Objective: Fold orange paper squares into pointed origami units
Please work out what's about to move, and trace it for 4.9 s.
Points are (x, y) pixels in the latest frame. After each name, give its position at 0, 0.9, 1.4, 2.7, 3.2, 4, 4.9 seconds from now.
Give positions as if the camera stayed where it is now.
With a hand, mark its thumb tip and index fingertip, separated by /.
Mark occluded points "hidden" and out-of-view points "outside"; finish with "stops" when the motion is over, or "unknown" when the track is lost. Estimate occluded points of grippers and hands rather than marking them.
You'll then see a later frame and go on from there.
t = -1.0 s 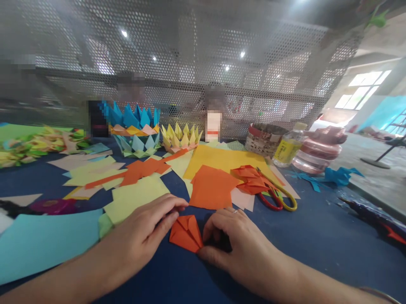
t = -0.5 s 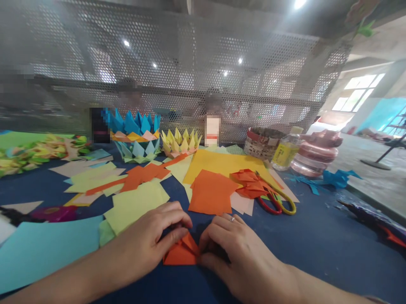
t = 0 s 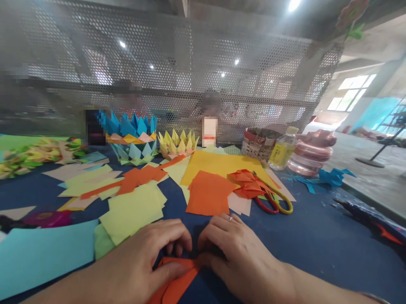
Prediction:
folded orange origami unit: (176, 279) (175, 268) (197, 247) (189, 252) (193, 253) (191, 252) (190, 251)
left hand: (188, 260)/(183, 259) (185, 241)/(189, 243) (174, 247)/(196, 245) (178, 262)/(189, 265) (182, 254)/(179, 273) (181, 250)/(176, 265) (164, 268)/(189, 264)
right hand: (198, 257)/(201, 254) (188, 263)/(193, 218) (206, 240)/(201, 208) (196, 263)/(208, 275) (198, 275)/(210, 277) (202, 259)/(208, 266) (201, 256)/(206, 256)

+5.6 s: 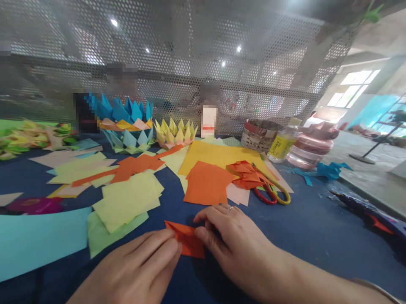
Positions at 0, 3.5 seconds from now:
folded orange origami unit: (188, 239) (194, 258)
right hand: (197, 230)/(194, 227) (203, 254)/(202, 249)

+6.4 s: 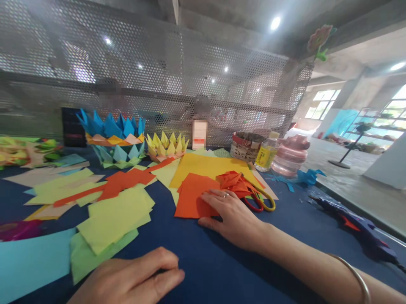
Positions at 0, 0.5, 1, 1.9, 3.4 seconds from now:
orange paper square: (195, 198) (197, 198) (179, 262) (177, 256) (176, 251)
right hand: (197, 221)/(198, 200) (207, 212)/(200, 215) (190, 254)/(186, 240) (186, 259)/(196, 258) (188, 241)/(200, 254)

